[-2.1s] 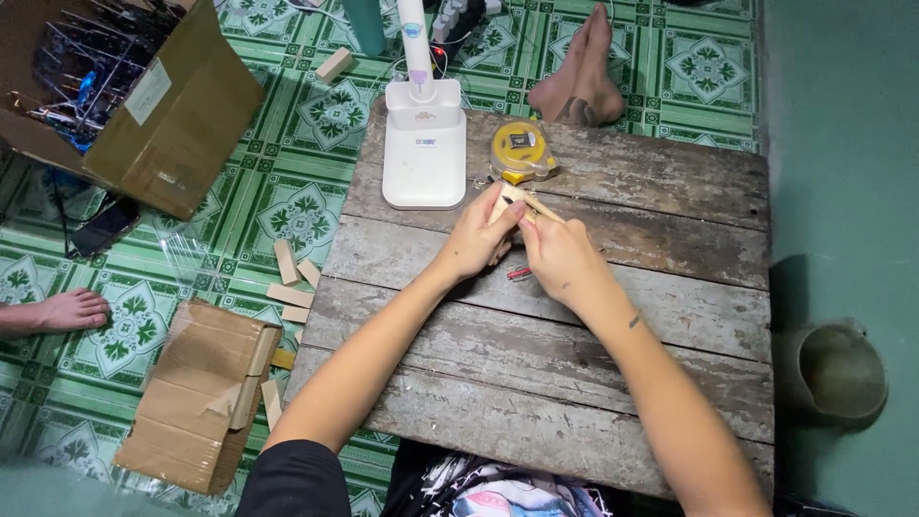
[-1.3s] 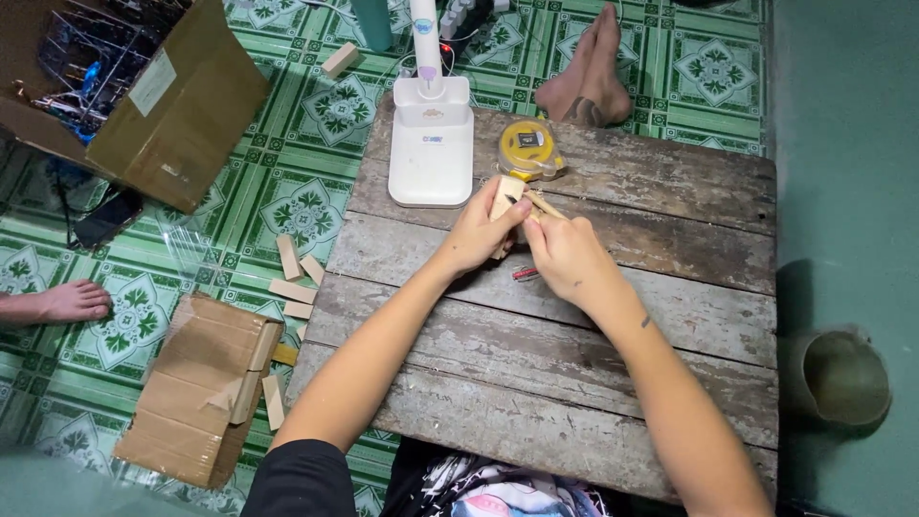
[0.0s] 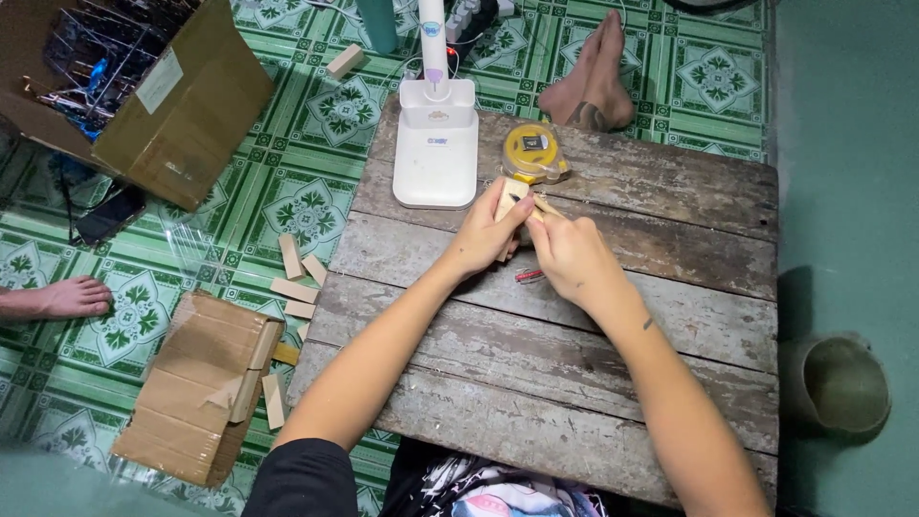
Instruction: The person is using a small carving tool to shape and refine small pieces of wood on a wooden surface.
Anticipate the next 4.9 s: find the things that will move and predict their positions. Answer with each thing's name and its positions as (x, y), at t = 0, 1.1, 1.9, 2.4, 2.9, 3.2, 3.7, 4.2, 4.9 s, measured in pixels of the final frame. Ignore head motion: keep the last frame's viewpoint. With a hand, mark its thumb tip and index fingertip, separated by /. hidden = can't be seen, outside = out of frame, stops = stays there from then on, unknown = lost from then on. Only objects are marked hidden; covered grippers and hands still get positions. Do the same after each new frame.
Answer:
pale wooden block: (510, 201) (508, 201) (522, 218) (522, 210) (489, 195) (479, 194) (464, 189) stops
wooden-handled carving tool: (546, 208) (540, 206) (579, 202) (579, 205) (582, 197) (571, 207) (557, 203) (554, 201) hidden
left hand: (531, 198)/(526, 205) (529, 193)/(526, 208) (521, 205)/(540, 175) (531, 216)/(533, 174) (490, 175)/(496, 150) (473, 167)/(480, 149) (455, 162)/(462, 144) (444, 160)/(451, 139) (441, 157)/(459, 144)
right hand: (526, 219)/(534, 244) (534, 211)/(552, 230) (535, 212)/(553, 218) (539, 208)/(562, 225) (581, 208)/(585, 208) (576, 217)/(575, 199) (533, 240)/(544, 216) (538, 223)/(546, 221) (549, 216)/(555, 205)

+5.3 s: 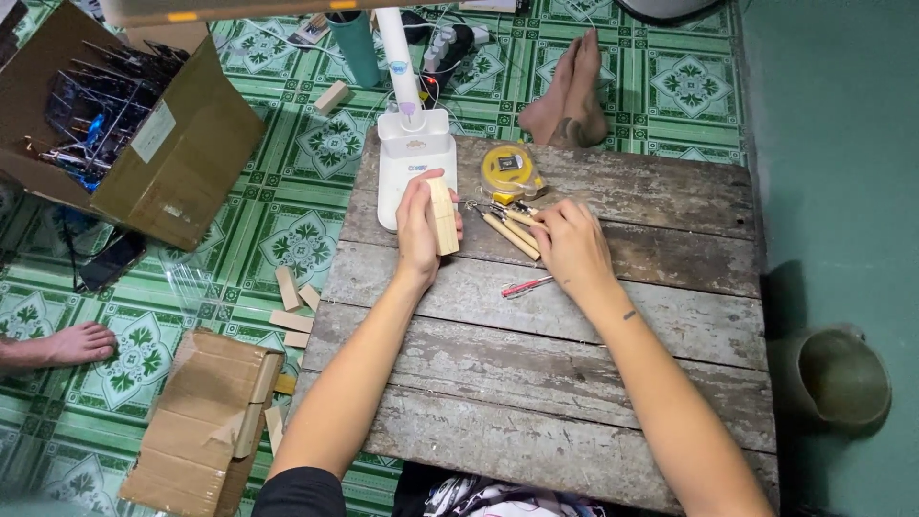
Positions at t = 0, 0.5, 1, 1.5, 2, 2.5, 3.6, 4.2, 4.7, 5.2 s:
pale wooden block: (442, 215) (451, 218) (471, 233) (466, 229) (461, 228) (467, 220) (475, 205) (475, 204) (491, 207) (492, 205)
wooden-handled carving tool: (523, 218) (524, 213) (530, 197) (547, 207) (512, 226) (491, 241) (485, 231) (489, 231) (501, 232) (500, 228)
left hand: (422, 184)/(440, 172) (435, 187)/(454, 174) (465, 204)/(487, 191) (461, 199)/(480, 187) (464, 219)/(480, 182) (498, 232)/(482, 184) (494, 209)/(483, 176) (496, 214)/(485, 176) (506, 206)/(501, 185) (507, 201)/(506, 185)
right hand: (533, 231)/(536, 223) (533, 220)/(533, 216) (550, 210)/(536, 210) (542, 218)/(537, 213) (509, 237)/(498, 225) (491, 250)/(489, 257) (494, 229)/(492, 247) (491, 233)/(494, 246) (502, 232)/(504, 250) (500, 229)/(502, 244)

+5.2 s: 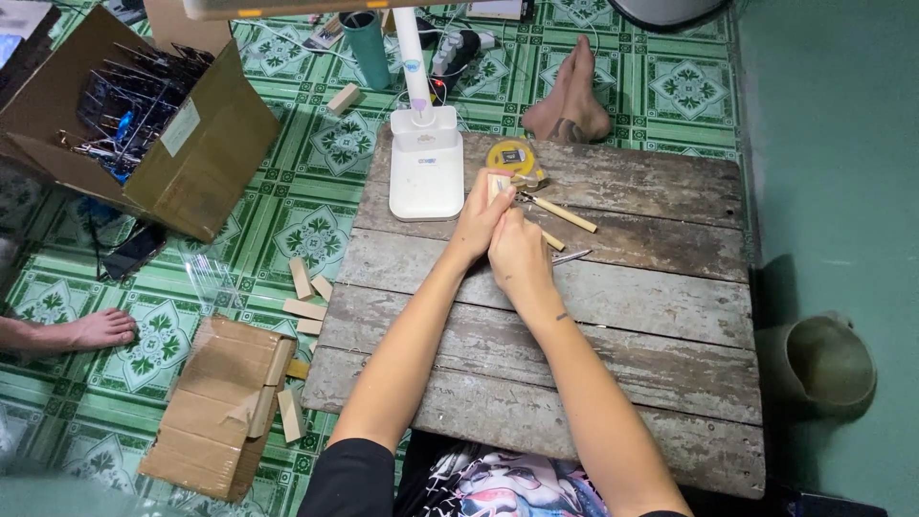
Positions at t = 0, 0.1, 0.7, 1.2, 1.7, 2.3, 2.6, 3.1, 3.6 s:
left hand: (512, 189)/(511, 174) (508, 189)/(506, 172) (515, 196)/(500, 162) (511, 197)/(493, 165) (512, 198)/(494, 173) (505, 203)/(493, 169) (513, 208)/(504, 178) (514, 190)/(510, 177) (510, 198)/(495, 169)

